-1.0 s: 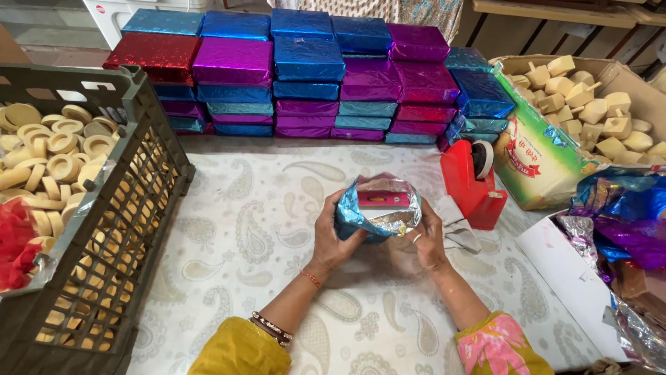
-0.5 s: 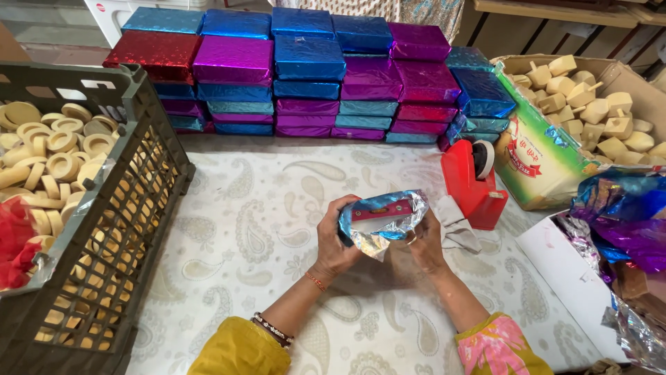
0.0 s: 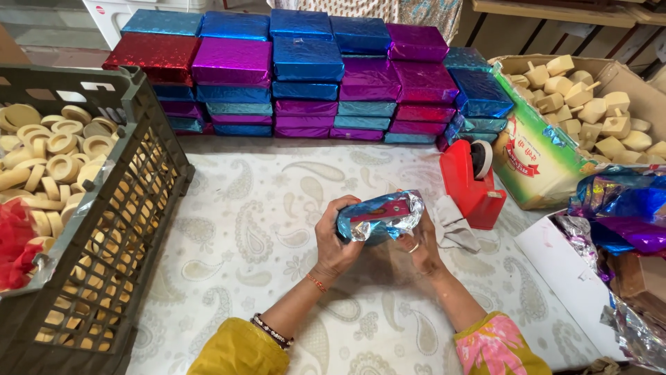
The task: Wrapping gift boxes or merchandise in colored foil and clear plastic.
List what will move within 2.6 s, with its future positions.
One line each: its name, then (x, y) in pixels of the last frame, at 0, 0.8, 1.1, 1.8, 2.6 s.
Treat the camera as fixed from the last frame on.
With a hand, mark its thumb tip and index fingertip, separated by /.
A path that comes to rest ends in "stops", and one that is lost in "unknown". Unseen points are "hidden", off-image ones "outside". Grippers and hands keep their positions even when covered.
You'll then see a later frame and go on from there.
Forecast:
left hand: (365, 225)/(355, 202) (369, 248)/(375, 238) (376, 245)/(385, 227) (384, 236)/(381, 233) (376, 227)/(352, 184)
right hand: (400, 235)/(402, 195) (387, 233)/(388, 210) (391, 223)/(406, 203) (388, 222)/(411, 197) (386, 232)/(403, 198)

